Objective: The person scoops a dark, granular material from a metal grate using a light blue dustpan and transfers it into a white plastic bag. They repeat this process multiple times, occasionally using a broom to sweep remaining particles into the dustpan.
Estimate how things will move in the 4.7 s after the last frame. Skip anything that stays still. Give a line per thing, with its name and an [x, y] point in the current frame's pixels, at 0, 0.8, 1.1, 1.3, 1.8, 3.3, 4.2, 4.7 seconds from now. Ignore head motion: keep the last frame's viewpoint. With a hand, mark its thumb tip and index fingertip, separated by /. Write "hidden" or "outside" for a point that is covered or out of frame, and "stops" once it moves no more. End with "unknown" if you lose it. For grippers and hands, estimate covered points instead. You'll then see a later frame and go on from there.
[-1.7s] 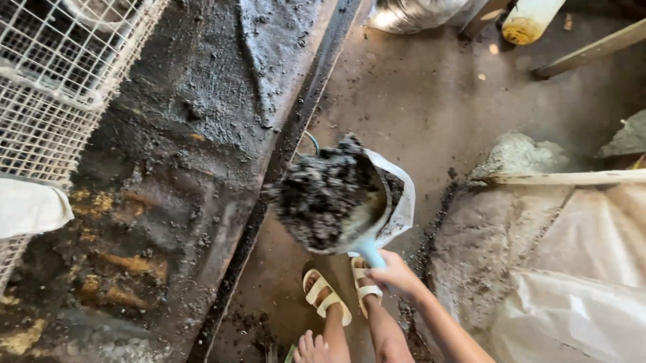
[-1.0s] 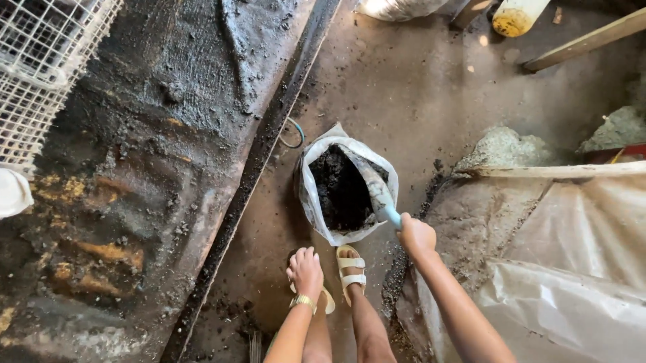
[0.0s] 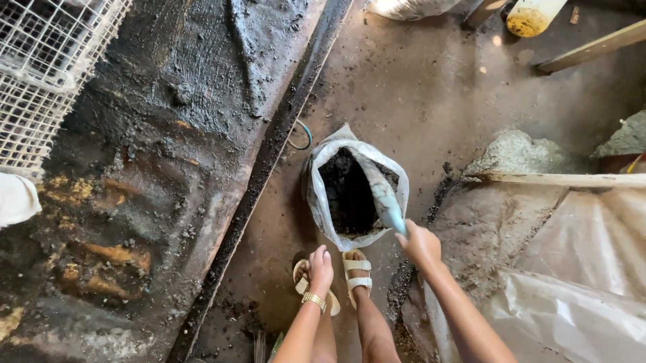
light blue dustpan: [376, 190] [409, 205] [409, 200] [398, 197] [422, 151] [425, 192] [411, 183] [419, 195]
left hand: [326, 247]/[326, 241] [306, 217]/[309, 210] [306, 202]/[309, 195] [303, 209]/[306, 202] [300, 215]/[301, 208] [343, 140]/[344, 145] [333, 148]/[336, 155] [333, 153]/[334, 157]
right hand: [395, 237]/[403, 228] [422, 265]/[429, 248] [425, 263]/[431, 244] [418, 259]/[423, 241] [432, 205]/[442, 194] [436, 250]/[444, 237] [430, 239]/[435, 222] [433, 254]/[439, 240]

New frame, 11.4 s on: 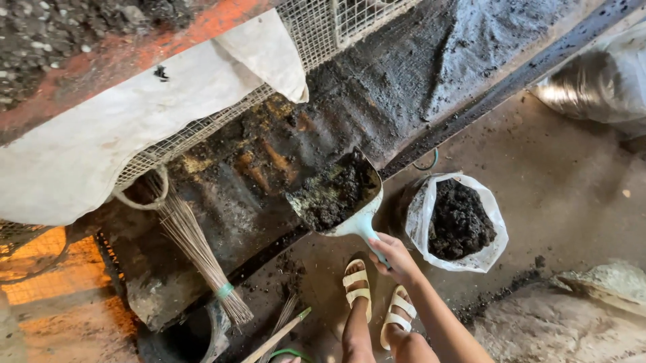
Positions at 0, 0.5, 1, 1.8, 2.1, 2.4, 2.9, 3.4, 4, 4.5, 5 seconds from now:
light blue dustpan: [338, 198] [293, 150] [292, 144] [344, 101] [319, 109] [313, 152] [281, 180] [256, 155] [359, 202] [432, 232] [506, 257]
stick broom with green band: [197, 250] [197, 250] [197, 250] [195, 246] [194, 246] [199, 257] [204, 263] [202, 260] [212, 261] [250, 281] [299, 307]
right hand: [370, 239]/[364, 234] [313, 179]/[313, 182] [311, 179]/[309, 182] [345, 147]/[342, 147] [328, 158]/[333, 145] [336, 198]/[331, 193] [300, 215]/[298, 218] [269, 197]/[267, 195] [380, 257]/[377, 247] [453, 301]/[445, 287] [508, 324]/[497, 314]

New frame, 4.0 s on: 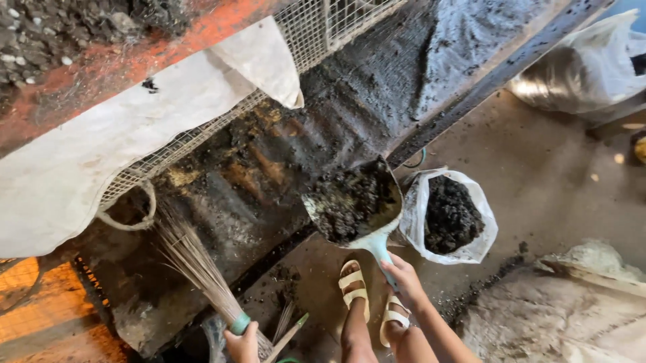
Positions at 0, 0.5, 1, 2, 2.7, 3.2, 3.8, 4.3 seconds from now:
light blue dustpan: [356, 207] [432, 232] [504, 251] [503, 231] [502, 237] [508, 235] [507, 233] [484, 234]
stick broom with green band: [208, 280] [253, 299] [308, 322] [494, 253] [474, 237] [499, 235] [508, 238] [488, 226]
right hand: [382, 261]/[377, 250] [459, 299]/[449, 286] [512, 317]/[500, 308] [518, 268]/[507, 267] [509, 264]/[495, 271] [519, 261]/[508, 272] [516, 259]/[503, 269] [484, 262]/[476, 268]

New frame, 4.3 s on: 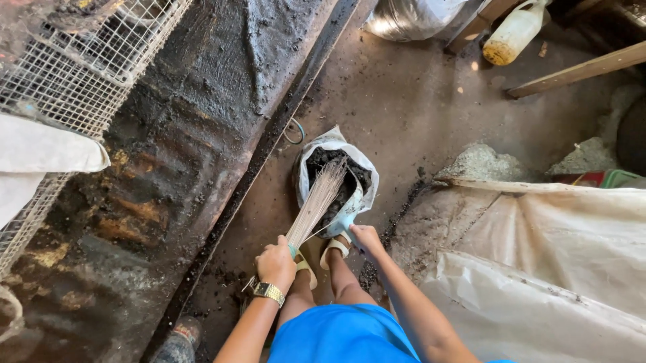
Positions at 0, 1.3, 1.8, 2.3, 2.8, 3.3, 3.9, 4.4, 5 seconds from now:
light blue dustpan: [346, 200] [369, 166] [364, 176] [364, 176] [361, 172] [351, 176] [356, 181] [369, 180] [371, 183]
stick broom with green band: [311, 214] [297, 239] [287, 241] [272, 235] [281, 235] [281, 237] [279, 231] [291, 228] [287, 218]
left hand: [290, 262]/[279, 240] [258, 298]/[265, 278] [244, 292]/[242, 275] [240, 280]/[234, 266] [235, 281]/[235, 269] [243, 269]/[247, 254] [247, 253]/[249, 236] [251, 259]/[253, 240] [253, 257]/[250, 236]
right hand: [349, 225]/[349, 230] [383, 208]/[381, 202] [376, 211]/[377, 209] [375, 209]/[376, 205] [375, 205]/[374, 202] [368, 207]/[370, 201] [366, 213]/[369, 208] [378, 212]/[382, 209] [381, 214]/[384, 213]

